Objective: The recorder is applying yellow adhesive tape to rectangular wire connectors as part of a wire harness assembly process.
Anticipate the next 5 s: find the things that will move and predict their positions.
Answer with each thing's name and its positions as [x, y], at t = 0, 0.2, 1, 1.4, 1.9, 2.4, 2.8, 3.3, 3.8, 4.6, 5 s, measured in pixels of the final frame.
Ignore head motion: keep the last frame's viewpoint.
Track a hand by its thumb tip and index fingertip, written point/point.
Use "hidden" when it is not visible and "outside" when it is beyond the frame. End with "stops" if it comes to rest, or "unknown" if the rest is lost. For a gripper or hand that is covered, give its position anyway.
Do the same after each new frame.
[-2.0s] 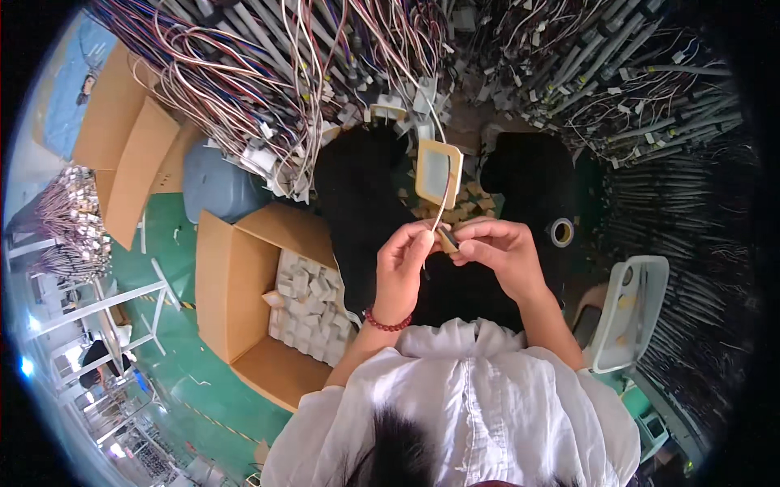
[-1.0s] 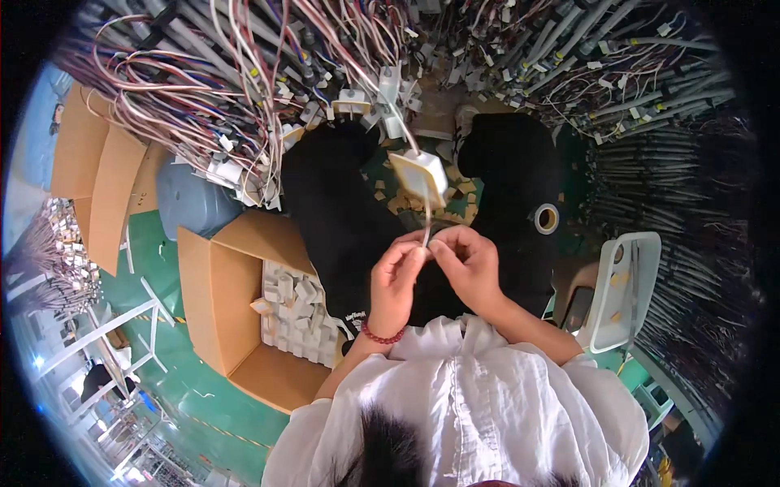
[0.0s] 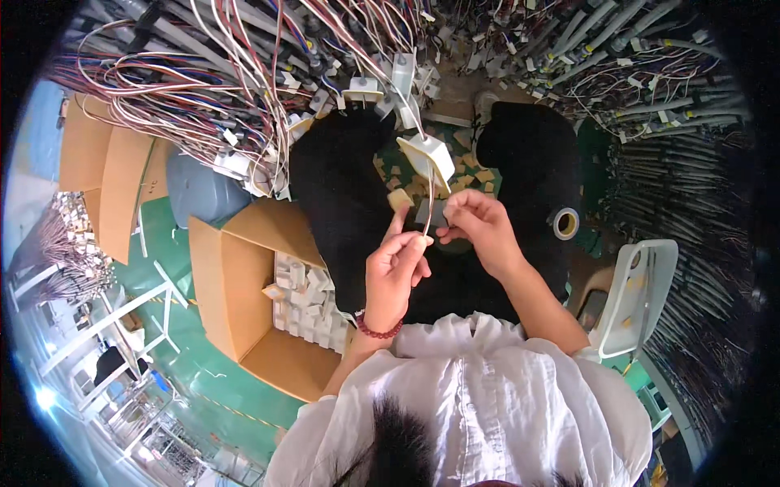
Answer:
white plastic housing with yellow rim: [428, 159] [416, 162] [418, 163] [432, 166] [432, 174] [419, 190] [427, 231] [433, 289] [431, 300] [440, 288] [420, 301]
red and white wire lead: [408, 107] [401, 109] [405, 110] [416, 111] [413, 113] [393, 130] [420, 160] [445, 171] [454, 169] [491, 126] [467, 137]
dark gray adhesive foam pad: [433, 213] [429, 218] [427, 221] [437, 229] [441, 238] [445, 235] [443, 246] [439, 264] [434, 285] [446, 273] [434, 283]
left hand: [419, 242]/[430, 241] [417, 240]/[429, 240] [422, 242]/[433, 244] [428, 247]/[442, 254] [438, 251]/[444, 243] [417, 192]/[431, 151] [427, 242]/[427, 211] [437, 292]/[407, 223] [437, 296]/[400, 222] [450, 292]/[408, 224] [413, 280]/[403, 249]
right hand: [453, 208]/[449, 211] [449, 213]/[446, 215] [448, 217]/[444, 221] [456, 224]/[434, 217] [449, 235]/[430, 229] [453, 235]/[441, 237] [455, 262]/[451, 250] [438, 277]/[436, 268] [442, 291]/[426, 274] [453, 276]/[446, 257] [447, 301]/[436, 274]

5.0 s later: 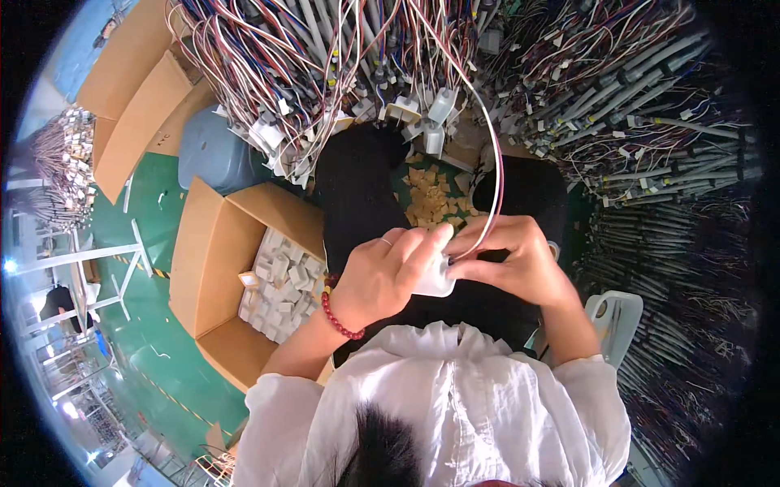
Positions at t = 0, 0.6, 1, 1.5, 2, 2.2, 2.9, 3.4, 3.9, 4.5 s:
white plastic housing with yellow rim: [433, 275] [437, 263] [437, 269] [436, 262] [436, 266] [435, 249] [435, 220] [433, 223] [446, 239] [457, 276]
red and white wire lead: [497, 152] [513, 145] [512, 144] [518, 138] [509, 137] [514, 114] [442, 148] [443, 154] [482, 133] [496, 156]
dark gray adhesive foam pad: [448, 261] [456, 250] [454, 256] [454, 250] [454, 252] [447, 240] [427, 203] [429, 209] hidden hidden
left hand: [425, 262]/[435, 221] [435, 262]/[430, 211] [439, 269]/[437, 236] [436, 262]/[434, 239] [447, 278]/[436, 236] [425, 239]/[441, 207] [407, 204]/[439, 197] [408, 199]/[442, 202] [442, 243]/[442, 205] [462, 276]/[458, 214]
right hand: [457, 277]/[451, 253] [458, 256]/[464, 247] [459, 258]/[458, 244] [457, 257]/[459, 249] [466, 261]/[460, 241] [497, 222]/[491, 206] [444, 260]/[427, 268] [431, 273]/[428, 258] [451, 285]/[449, 270] [469, 254]/[466, 247]

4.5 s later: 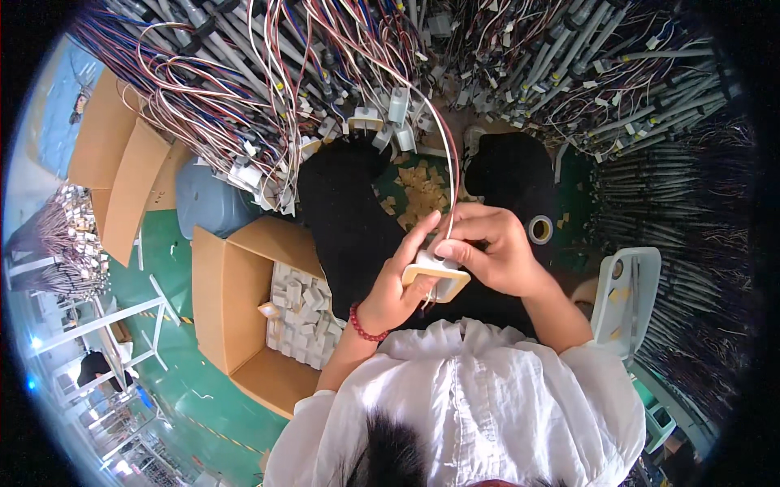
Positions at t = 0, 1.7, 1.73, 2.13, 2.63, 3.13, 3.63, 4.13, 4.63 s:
white plastic housing with yellow rim: [435, 276] [403, 284] [404, 286] [404, 297] [399, 299] [387, 305] [405, 280] [406, 275] [392, 293]
red and white wire lead: [448, 146] [411, 172] [411, 173] [410, 176] [412, 184] [410, 183] [418, 189] [417, 192] [421, 184]
gray tape roll: [540, 229] [465, 249] [459, 252] [442, 277] [439, 281] [438, 291] [452, 288] [418, 252] [432, 272]
left hand: [440, 276]/[426, 214] [424, 297]/[401, 215] [422, 299]/[396, 211] [414, 302]/[393, 195] [417, 304]/[407, 202] [395, 303]/[397, 281] [398, 277]/[392, 261] [397, 267]/[391, 266] [395, 278]/[376, 267]
right hand: [440, 253]/[438, 246] [463, 291]/[450, 240] [459, 291]/[444, 240] [455, 321]/[423, 269] [448, 319]/[412, 278] [458, 319]/[425, 277] [465, 305]/[433, 277] [470, 248]/[445, 287] [447, 302]/[419, 255]

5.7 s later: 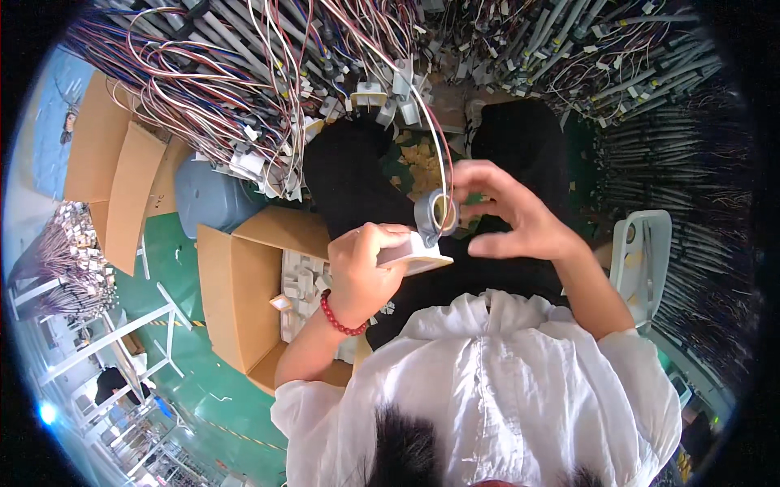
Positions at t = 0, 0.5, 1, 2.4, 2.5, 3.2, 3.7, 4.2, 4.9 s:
white plastic housing with yellow rim: [413, 253] [416, 262] [413, 286] [418, 162] [418, 162] hidden hidden hidden hidden
red and white wire lead: [439, 140] [428, 138] [431, 148] [375, 86] [375, 86] hidden hidden hidden hidden
gray tape roll: [436, 214] [438, 236] [455, 236] hidden hidden hidden [555, 180] stops
red and white wire lead: hidden hidden hidden hidden hidden [296, 27] [282, 33] [338, 20] [362, 165]
left hand: [408, 249]/[396, 242] [400, 253]/[393, 249] [420, 277]/[412, 254] [428, 182]/[381, 131] [429, 186]/[387, 136] [322, 96]/[292, 92] [293, 109]/[281, 112] [343, 142]/[340, 126] [368, 252]/[380, 258]
right hand: [471, 240]/[453, 185] [461, 194]/[440, 245] [456, 265]/[430, 249] [549, 165]/[552, 159] [543, 169]/[544, 162] [543, 182]/[543, 162] [385, 106]/[379, 88] [337, 70]/[329, 90] [366, 245]/[360, 245]

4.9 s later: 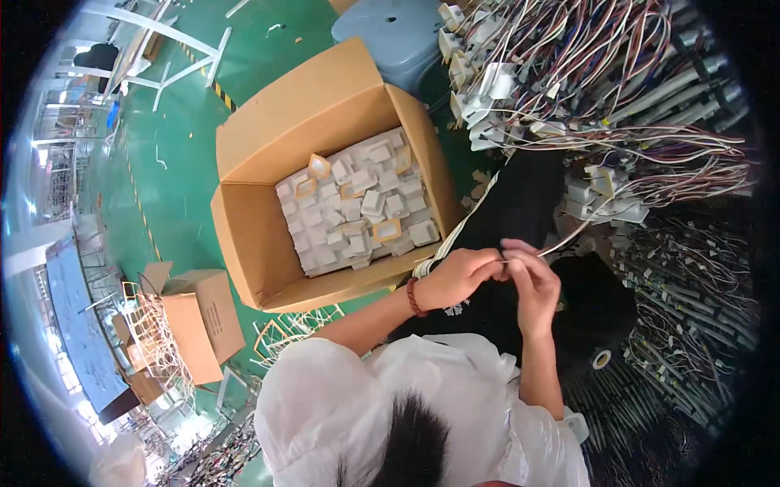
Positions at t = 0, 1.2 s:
red and white wire lead: [579, 228] [624, 235]
left hand: [498, 265]/[492, 274] [365, 180]/[369, 173]
right hand: [511, 264]/[506, 257] [570, 274]/[572, 269]

